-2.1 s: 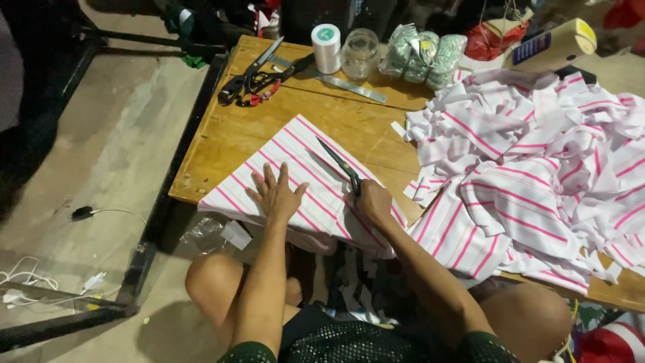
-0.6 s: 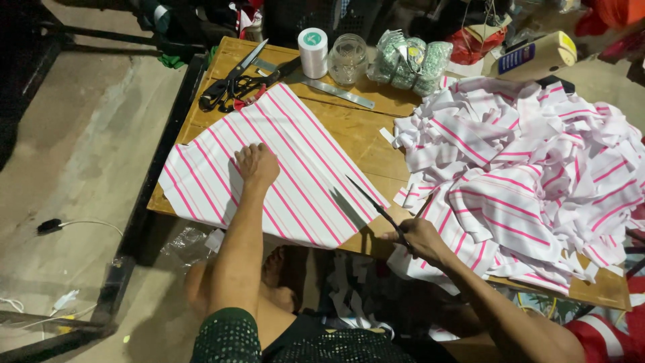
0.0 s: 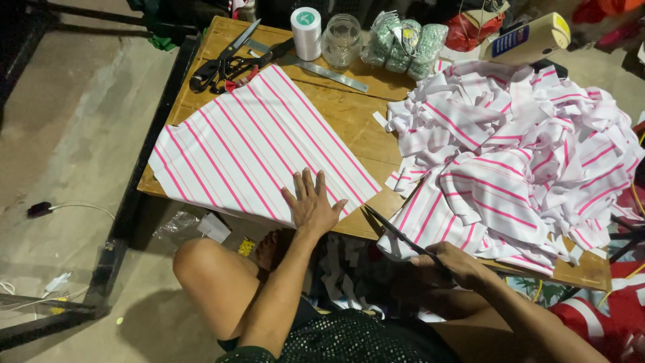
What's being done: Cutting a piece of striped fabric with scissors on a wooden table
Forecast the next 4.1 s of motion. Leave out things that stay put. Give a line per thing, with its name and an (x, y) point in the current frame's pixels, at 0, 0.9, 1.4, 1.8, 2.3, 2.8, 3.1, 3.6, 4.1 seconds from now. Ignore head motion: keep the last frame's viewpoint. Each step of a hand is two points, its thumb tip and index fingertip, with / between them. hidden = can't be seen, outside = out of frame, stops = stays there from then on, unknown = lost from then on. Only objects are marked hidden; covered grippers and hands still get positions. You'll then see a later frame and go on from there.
black-handled tailor's scissors: (411, 244) (396, 227) (392, 225) (389, 224) (384, 219) (379, 215) (375, 213) (370, 205) (366, 201)
left hand: (347, 201)/(320, 173) (348, 205)/(321, 174) (348, 207)/(321, 175) (348, 209)/(321, 176) (349, 211)/(321, 178) stops
right hand: (412, 262)/(427, 270) (398, 244)/(414, 255) (390, 243)/(406, 250) (393, 239)/(405, 249) (381, 234)/(395, 243) (369, 228)/(385, 238) (366, 228)/(382, 237) (365, 218)/(378, 229) (361, 213)/(373, 223)

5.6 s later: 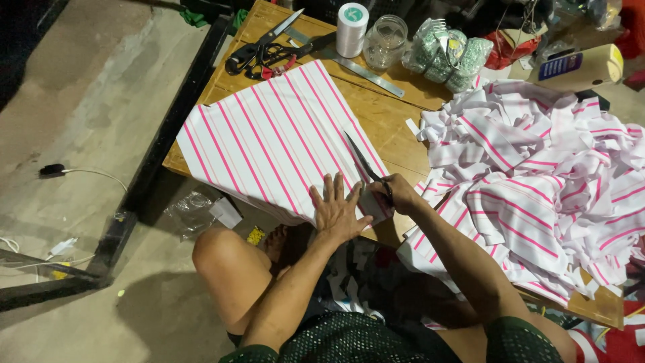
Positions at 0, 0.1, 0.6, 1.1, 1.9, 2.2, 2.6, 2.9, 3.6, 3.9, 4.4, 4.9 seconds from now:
black-handled tailor's scissors: (372, 173) (371, 173) (377, 179) (365, 157) (367, 166) (366, 165) (358, 153) (361, 157) (358, 183) (386, 187) (430, 174) (389, 200)
pink-striped white fabric piece: (287, 147) (287, 147) (287, 147) (287, 147) (287, 147) (287, 147) (287, 147) (287, 147) (292, 155) (298, 162) (300, 171) hidden
left hand: (372, 219)/(359, 183) (373, 219)/(359, 186) (369, 222)/(360, 184) (372, 219)/(357, 194) (371, 220)/(356, 194) (371, 221)/(356, 196) (369, 220)/(357, 195) (370, 221)/(358, 196) (329, 163)/(321, 141) (342, 163)/(323, 134) (338, 172)/(315, 143) unknown
right hand: (366, 187)/(378, 198) (367, 185)/(378, 195) (371, 195)/(381, 204) (361, 170)/(371, 181) (358, 176)/(371, 188) (358, 177)/(367, 187) (358, 164)/(367, 175) (353, 170)/(366, 182) (365, 208)/(373, 197) (392, 217)/(398, 209) (438, 208)/(444, 203) (388, 217)/(397, 227)

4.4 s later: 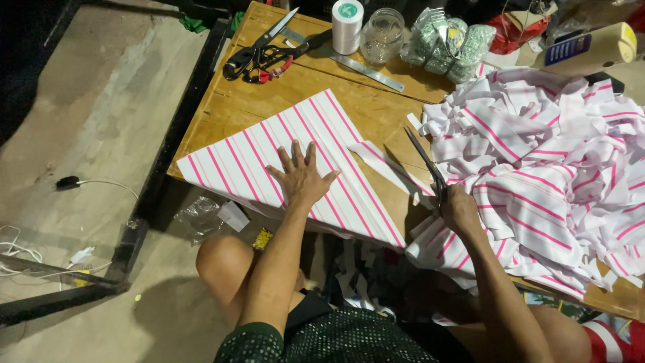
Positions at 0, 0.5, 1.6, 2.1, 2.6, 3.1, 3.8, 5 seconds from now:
black-handled tailor's scissors: (431, 168) (389, 198) (365, 180) (363, 171) (356, 161) (350, 152) (348, 146) (338, 133)
right hand: (441, 203)/(447, 198) (388, 215)/(399, 225) (359, 192)/(371, 206) (356, 184)/(367, 193) (346, 173)/(361, 184) (341, 163)/(355, 174) (346, 158)/(357, 168) (336, 143)/(345, 154)

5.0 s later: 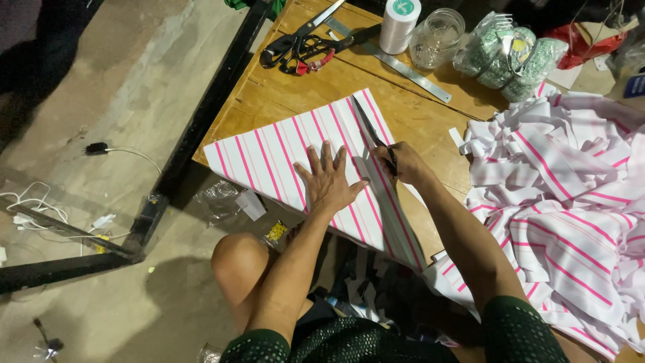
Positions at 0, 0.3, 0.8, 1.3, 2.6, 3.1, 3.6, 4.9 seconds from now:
black-handled tailor's scissors: (376, 139) (373, 131) (378, 125) (370, 186) (358, 167) (382, 176) (380, 172) (431, 281)
pink-striped white fabric piece: (319, 174) (319, 174) (319, 174) (314, 171) (302, 150) (321, 169) (326, 148) (330, 140)
pink-striped fabric strip: (387, 136) (387, 136) (387, 136) (387, 136) (613, 159) (612, 150) stops
left hand: (364, 183)/(342, 147) (365, 184)/(342, 148) (365, 184)/(343, 148) (346, 162)/(332, 143) (559, 144)/(579, 130) (348, 186)/(330, 154) (344, 139)/(331, 112) (392, 215)/(372, 178)
right hand: (372, 150)/(380, 162) (369, 142)/(377, 153) (371, 147)/(376, 157) (383, 212)/(386, 207) (368, 195)/(378, 194) (395, 192)/(394, 194) (391, 198)/(395, 191) (433, 311)/(438, 320)

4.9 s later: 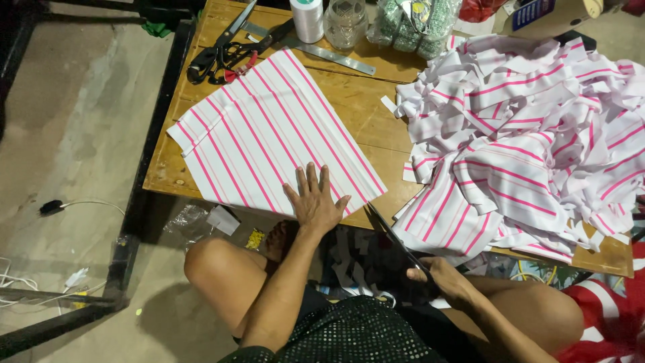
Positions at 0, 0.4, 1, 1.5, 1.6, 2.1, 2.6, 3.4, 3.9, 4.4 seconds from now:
black-handled tailor's scissors: (399, 245) (395, 232) (396, 232) (391, 225) (391, 224) (384, 215) (385, 217) (376, 212) (371, 202) (366, 196)
left hand: (349, 195)/(324, 166) (349, 201)/(324, 170) (350, 201)/(325, 169) (351, 204)/(326, 170) (351, 204)/(326, 170) (353, 206)/(327, 172) (354, 209)/(327, 174) stops
right hand: (406, 272)/(415, 279) (393, 261)/(406, 271) (392, 259)/(406, 271) (387, 252)/(402, 260) (386, 252)/(400, 262) (372, 241)/(385, 249) (384, 238)/(390, 247) (362, 228)/(377, 238) (363, 215)/(375, 226) (363, 210)/(375, 220)

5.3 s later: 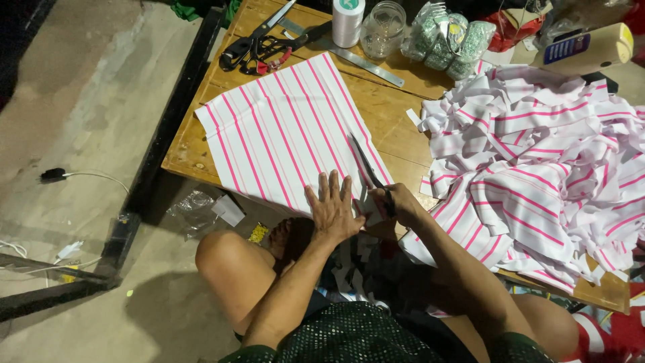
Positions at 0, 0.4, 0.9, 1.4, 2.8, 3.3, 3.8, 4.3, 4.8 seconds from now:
black-handled tailor's scissors: (374, 178) (370, 169) (366, 160) (361, 148) (366, 180) (374, 201) (371, 196) (366, 183) (361, 173)
pink-striped white fabric piece: (296, 142) (296, 142) (296, 142) (296, 142) (302, 164) (303, 174) stops
left hand: (363, 220)/(348, 177) (366, 220)/(348, 178) (367, 216)/(348, 181) (367, 214)/(347, 185) (377, 253)/(365, 226) (332, 180)/(322, 142) stops
right hand: (371, 191)/(378, 204) (365, 182)/(376, 192) (361, 172)/(370, 183) (353, 160)/(365, 173) (365, 197)/(370, 205) (372, 218)/(377, 229) (366, 210)/(375, 222) (359, 197)/(371, 208) (354, 186)/(365, 197)

